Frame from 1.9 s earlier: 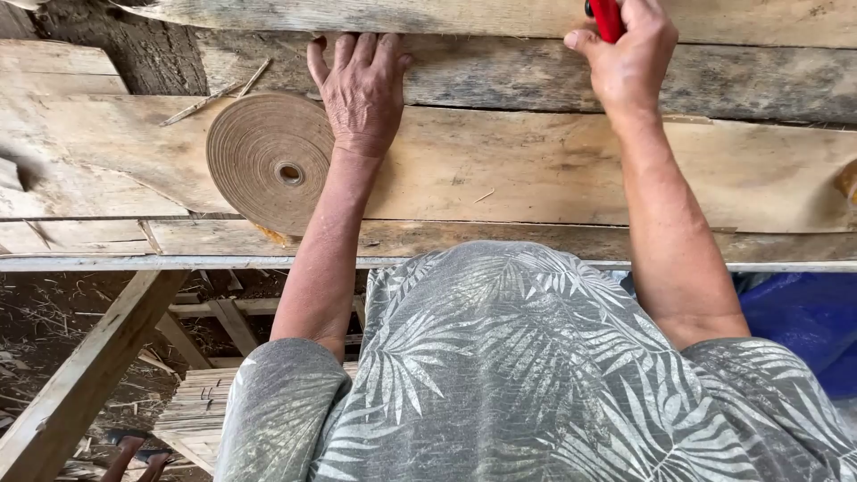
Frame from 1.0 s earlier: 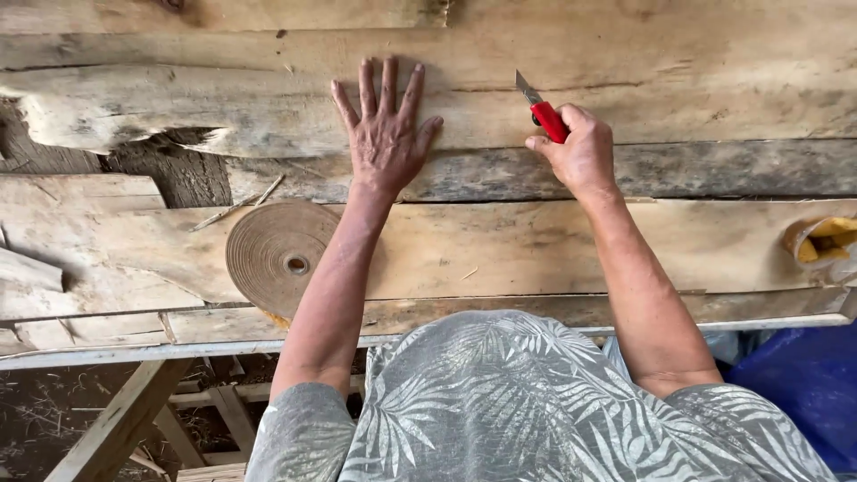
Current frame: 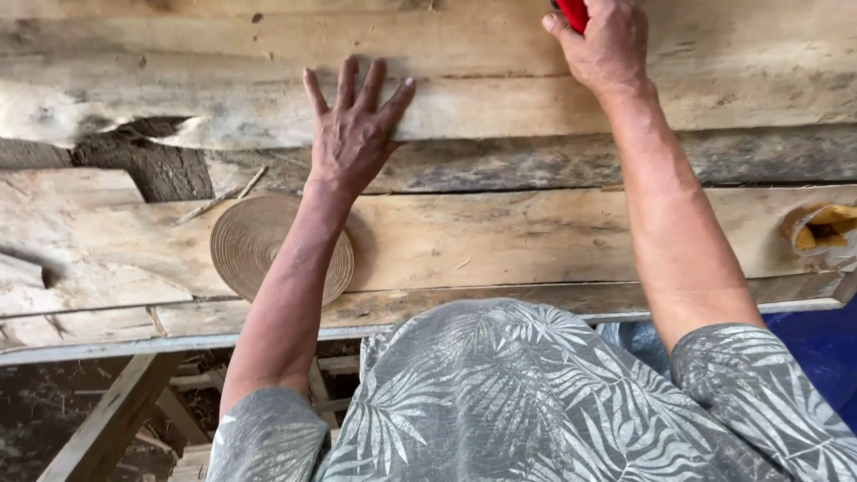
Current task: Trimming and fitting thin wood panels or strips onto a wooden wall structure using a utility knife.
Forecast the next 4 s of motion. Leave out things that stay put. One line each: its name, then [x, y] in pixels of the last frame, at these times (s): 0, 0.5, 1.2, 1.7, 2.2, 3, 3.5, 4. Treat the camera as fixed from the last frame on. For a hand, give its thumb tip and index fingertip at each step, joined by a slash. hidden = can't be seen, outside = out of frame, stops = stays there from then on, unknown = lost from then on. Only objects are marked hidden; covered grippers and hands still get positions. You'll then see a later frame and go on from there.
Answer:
red utility knife: [572, 12] [549, 79] [561, 83] [565, 81] [608, 67] [615, 75] [636, 79] [636, 79]
wide pale veneer sheet with ragged end: [462, 76] [456, 80] [430, 83] [433, 76] [442, 78] [457, 77] [445, 81] [416, 77]
left hand: [400, 143]/[412, 76] [422, 128]/[417, 76] [341, 89]/[329, 49] unknown
right hand: [546, 20]/[576, 15] [523, 117]/[555, 37] [533, 117]/[560, 37] [542, 109]/[563, 37] [578, 95]/[594, 67] [581, 95]/[609, 47] [604, 93]/[628, 56] [609, 94]/[627, 60]

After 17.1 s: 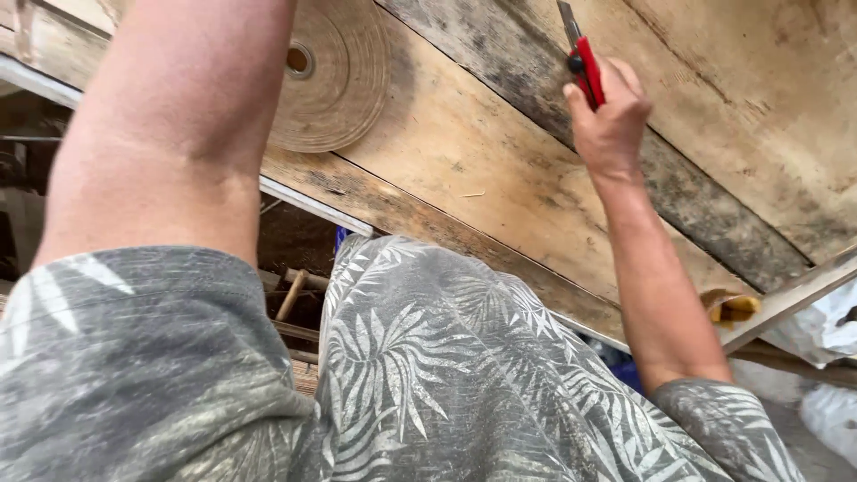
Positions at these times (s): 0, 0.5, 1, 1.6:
red utility knife: [585, 64] [565, 39] [430, 178] [533, 312]
right hand: [574, 86]/[586, 59] [557, 62]/[564, 72] [424, 205]/[424, 195] [509, 315]/[510, 310]

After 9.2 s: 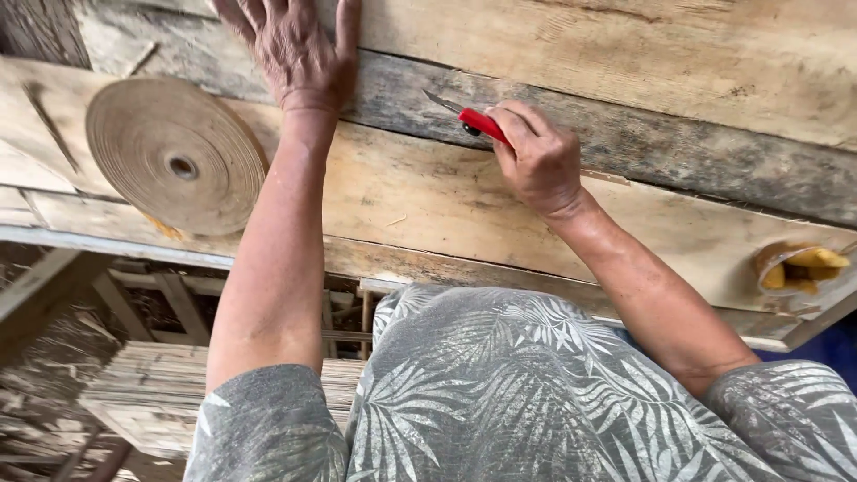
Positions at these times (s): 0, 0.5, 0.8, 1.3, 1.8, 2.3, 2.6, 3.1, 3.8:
red utility knife: [478, 123] [476, 114] [507, 121] [629, 76] [703, 40] outside [783, 128] [770, 115] [775, 106]
right hand: [488, 124]/[492, 104] [502, 119]/[492, 89] [518, 143]/[529, 112] [624, 96]/[644, 81] [689, 65]/[747, 17] [755, 3]/outside [754, 128]/[761, 134] [718, 114]/[735, 120] [718, 113]/[743, 110]

